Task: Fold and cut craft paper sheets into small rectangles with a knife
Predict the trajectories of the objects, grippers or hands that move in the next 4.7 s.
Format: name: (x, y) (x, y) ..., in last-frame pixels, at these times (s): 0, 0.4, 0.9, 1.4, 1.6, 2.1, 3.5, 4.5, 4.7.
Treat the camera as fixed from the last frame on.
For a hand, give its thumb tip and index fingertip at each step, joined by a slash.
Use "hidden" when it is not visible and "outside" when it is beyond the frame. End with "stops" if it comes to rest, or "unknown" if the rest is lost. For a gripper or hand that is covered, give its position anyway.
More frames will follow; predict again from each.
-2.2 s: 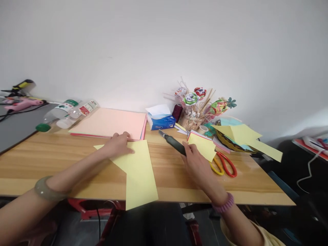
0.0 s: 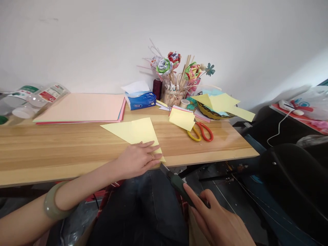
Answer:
dark green craft knife: (180, 186) (181, 185) (183, 184) (183, 185) (182, 185) (175, 175) (173, 171) (168, 159) (167, 156)
left hand: (159, 162)/(161, 157) (159, 164)/(161, 157) (158, 168)/(162, 158) (161, 172)/(161, 158) (160, 154)/(158, 142) (155, 152)/(154, 136) (155, 153)/(155, 137) (155, 153)/(153, 136) unknown
right hand: (195, 207)/(185, 184) (196, 206)/(186, 183) (196, 206)/(187, 183) (196, 206)/(186, 184) (197, 207)/(187, 185) (189, 191)/(180, 173) (189, 187)/(181, 168) (182, 171)/(174, 156) (180, 168)/(173, 154)

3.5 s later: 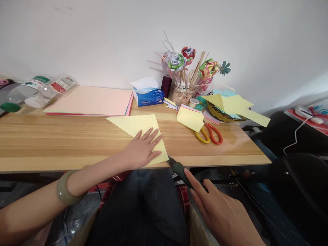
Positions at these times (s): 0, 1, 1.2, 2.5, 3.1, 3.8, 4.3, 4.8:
dark green craft knife: (182, 174) (176, 160) (176, 157) (174, 149) (172, 146) (170, 138) (168, 130) (165, 119)
right hand: (197, 191)/(188, 170) (189, 173)/(181, 157) (187, 170)/(180, 154) (185, 161)/(178, 147) (183, 158)/(176, 143) (180, 150)/(173, 136) (175, 139)/(170, 128) (171, 126)/(168, 117)

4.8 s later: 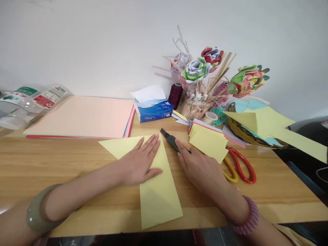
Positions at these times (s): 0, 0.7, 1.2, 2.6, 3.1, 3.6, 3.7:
large folded yellow paper sheet: (148, 160) (147, 164) (150, 165) (147, 163) (147, 158) (145, 179) (147, 185)
dark green craft knife: (174, 143) (186, 145) stops
yellow paper strip: hidden (170, 229) hidden (309, 128) stops
left hand: (163, 169)/(161, 143) (155, 150)/(156, 132) (151, 144)/(156, 138) (117, 168)/(120, 153) (110, 169)/(116, 154) (111, 224)/(133, 205) (110, 243)/(132, 210)
right hand: (182, 155)/(177, 140) (200, 234)/(183, 223) unknown

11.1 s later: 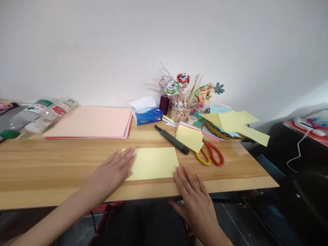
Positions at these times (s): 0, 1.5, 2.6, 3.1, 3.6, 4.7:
large folded yellow paper sheet: (151, 163) (160, 180) (149, 163) (153, 162) (153, 162) (156, 176)
left hand: (134, 173)/(140, 159) (152, 194)/(161, 185) (140, 211)/(143, 165) unknown

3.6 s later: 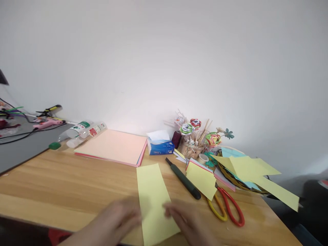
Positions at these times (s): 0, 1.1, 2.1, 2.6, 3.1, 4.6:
large folded yellow paper sheet: (155, 202) (156, 223) (163, 218) (169, 230) (169, 230) (152, 216)
left hand: (140, 218)/(141, 219) (127, 229)/(141, 235) (136, 210)/(138, 214) unknown

